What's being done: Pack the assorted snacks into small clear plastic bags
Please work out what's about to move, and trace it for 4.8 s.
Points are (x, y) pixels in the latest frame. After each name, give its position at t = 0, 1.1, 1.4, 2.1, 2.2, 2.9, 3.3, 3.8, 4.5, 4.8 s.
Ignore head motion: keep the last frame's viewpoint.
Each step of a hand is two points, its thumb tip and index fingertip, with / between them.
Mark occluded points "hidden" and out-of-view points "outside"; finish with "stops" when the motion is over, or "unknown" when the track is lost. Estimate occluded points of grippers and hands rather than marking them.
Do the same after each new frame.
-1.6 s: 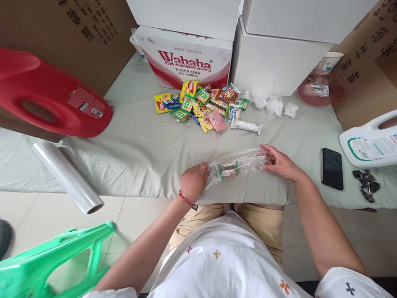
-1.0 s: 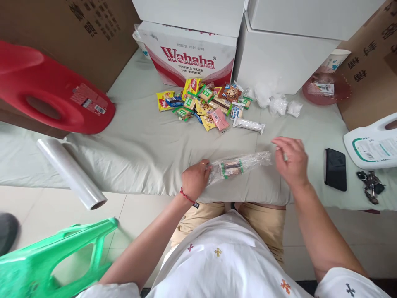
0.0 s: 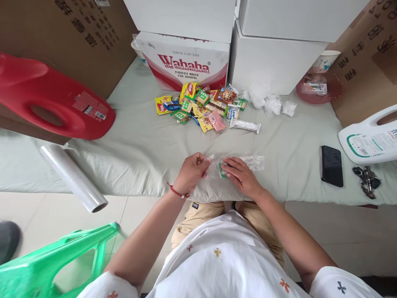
clear plastic wrap: (236, 164) (241, 163) (245, 159) (240, 162) (234, 165) (234, 169) (236, 172) (233, 173) (231, 167) (229, 173)
green-edged snack packet: (225, 170) (236, 167) (239, 165) (234, 167) (233, 167) (235, 170) (237, 172) (233, 173) (231, 168) (229, 174)
left hand: (212, 159)/(205, 164) (219, 158)/(222, 149) (237, 168)/(237, 159) (239, 171)/(234, 160) (236, 170)/(232, 163) (227, 164)/(234, 163) (236, 172)/(232, 166) (236, 185)/(231, 167) (222, 161)/(223, 158) (226, 159)/(223, 171)
right hand: (228, 174)/(219, 167) (235, 169)/(230, 160) (254, 157)/(254, 147) (246, 151)/(246, 154) (237, 159)/(236, 160) (219, 188)/(216, 179) (238, 195)/(229, 192) (240, 175)/(233, 164) (227, 173)/(230, 158) (233, 177)/(230, 163)

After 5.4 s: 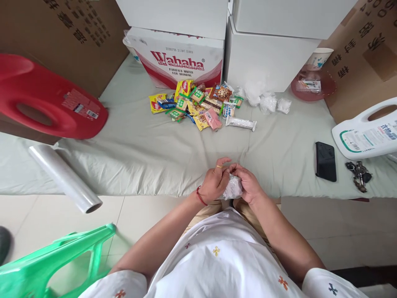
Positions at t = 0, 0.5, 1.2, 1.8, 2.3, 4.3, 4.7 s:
clear plastic wrap: (233, 187) (233, 183) (232, 176) (234, 182) (236, 180) (305, 81) (305, 81)
green-edged snack packet: (233, 187) (233, 184) (232, 177) (234, 183) (237, 179) (304, 81) (304, 81)
clear plastic wrap: (268, 103) (268, 103) (268, 103) (268, 103) (268, 103) (267, 100) (254, 118)
left hand: (227, 171)/(231, 170) (228, 167)/(229, 163) (225, 164)/(224, 173) (233, 170)/(231, 175) (230, 171)/(232, 173) (178, 178)/(174, 177) (186, 178)/(179, 174)
right hand: (231, 173)/(231, 172) (235, 170)/(236, 177) (243, 164)/(238, 167) (232, 167)/(236, 175) (233, 169)/(234, 166) (273, 107)/(276, 98) unknown

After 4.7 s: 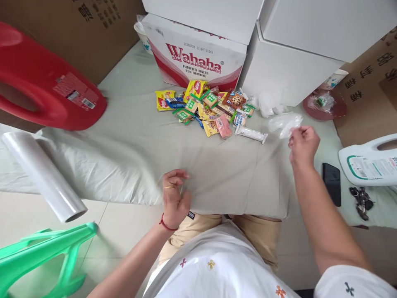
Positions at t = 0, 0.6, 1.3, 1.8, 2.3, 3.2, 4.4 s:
clear plastic wrap: (273, 130) (239, 180) (239, 183) (239, 185) (238, 177) (253, 191) (259, 195)
left hand: (189, 190)/(183, 186) (218, 165)/(211, 172) (240, 184)/(229, 188) (231, 188)/(217, 187) (229, 180)/(218, 181) (219, 179)/(211, 181) (236, 167)/(230, 175)

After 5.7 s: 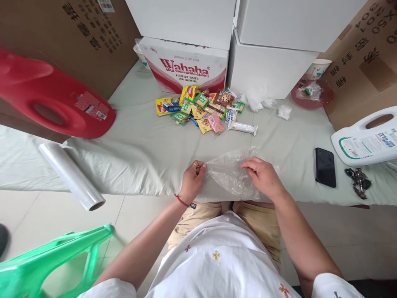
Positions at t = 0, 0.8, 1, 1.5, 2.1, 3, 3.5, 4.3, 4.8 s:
clear plastic wrap: (233, 172) (243, 169) (239, 172) (223, 169) (219, 166) (217, 162) (216, 163) (216, 167) (216, 167)
pink snack packet: (216, 123) (216, 123) (216, 123) (216, 123) (216, 123) (216, 123) (216, 123) (216, 123) (224, 116)
left hand: (206, 165)/(205, 171) (233, 168)/(240, 171) (233, 161)/(235, 165) (214, 152)/(213, 154) (205, 158)/(201, 165) (189, 164)/(192, 163) (186, 160)/(190, 160) (202, 162)/(198, 149) unknown

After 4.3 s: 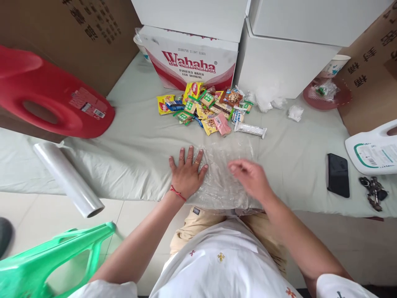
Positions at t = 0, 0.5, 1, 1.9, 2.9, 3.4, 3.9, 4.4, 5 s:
pink snack packet: (222, 125) (232, 118) (219, 171) (220, 171) (220, 171) (220, 171) (220, 171) (220, 171) hidden
green-edged brown snack packet: hidden hidden hidden (224, 133) (212, 136) (222, 123) (227, 124) (231, 124) (231, 124)
yellow cookie packet: (210, 127) (210, 127) (210, 127) (210, 127) (210, 127) (210, 127) (211, 128) (224, 162) (220, 171)
right hand: (230, 168)/(225, 165) (228, 129)/(228, 122) (223, 168)/(217, 158) (228, 127)/(228, 128) (217, 139)/(208, 126) (224, 130)/(224, 117) (214, 135)/(211, 123) (223, 172)/(219, 156) (220, 181)/(212, 165)

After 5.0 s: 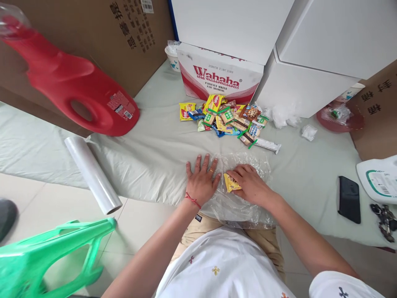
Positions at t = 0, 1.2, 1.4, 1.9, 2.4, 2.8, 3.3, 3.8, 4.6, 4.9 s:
clear plastic wrap: (242, 190) (242, 190) (242, 189) (236, 198) (235, 198) (244, 197) (244, 197) (230, 196) (221, 187) (227, 186)
left hand: (220, 174)/(217, 159) (216, 172)/(210, 157) (215, 174)/(203, 153) (211, 175)/(217, 173) (196, 191)/(201, 197) (235, 193)/(242, 193) (232, 191)/(239, 193) (223, 187)/(231, 184) (200, 177)/(196, 175) (216, 179)/(212, 176)
right hand: (233, 191)/(227, 174) (239, 164)/(237, 148) (235, 164)/(233, 155) (245, 180)/(238, 180) (250, 196)/(237, 193) (256, 211)/(247, 200) (257, 211)/(248, 209) (238, 176)/(235, 178) stops

